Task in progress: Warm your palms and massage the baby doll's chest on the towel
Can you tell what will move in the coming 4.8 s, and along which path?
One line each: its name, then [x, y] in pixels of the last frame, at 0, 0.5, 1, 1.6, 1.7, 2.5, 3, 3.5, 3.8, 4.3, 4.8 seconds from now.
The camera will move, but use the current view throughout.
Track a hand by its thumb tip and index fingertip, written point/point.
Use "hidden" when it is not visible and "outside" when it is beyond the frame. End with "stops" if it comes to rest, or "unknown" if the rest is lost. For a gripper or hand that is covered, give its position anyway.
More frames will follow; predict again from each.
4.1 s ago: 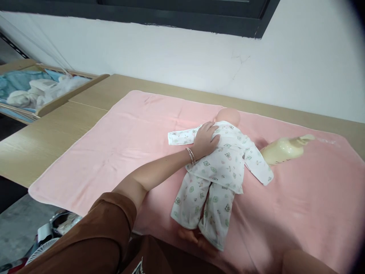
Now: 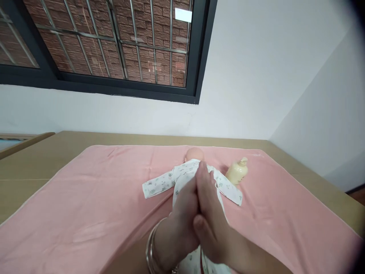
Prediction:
baby doll in white patterned pajamas: [188, 186] [188, 186] [188, 186] [188, 186] [188, 186] [197, 196] stops
right hand: [191, 219]/[203, 173] [199, 172]/[194, 168] [200, 178]/[197, 169] [199, 176]/[198, 167] [197, 173]/[197, 164] [197, 175]/[195, 166] [199, 173]/[200, 163] stops

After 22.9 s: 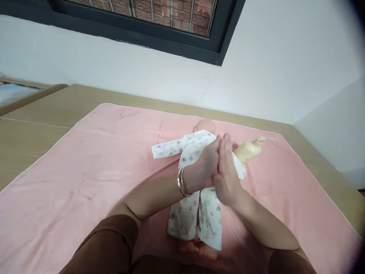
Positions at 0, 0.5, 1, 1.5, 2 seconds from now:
right hand: [216, 174]/[227, 138] [200, 152]/[200, 140] [207, 146]/[207, 136] stops

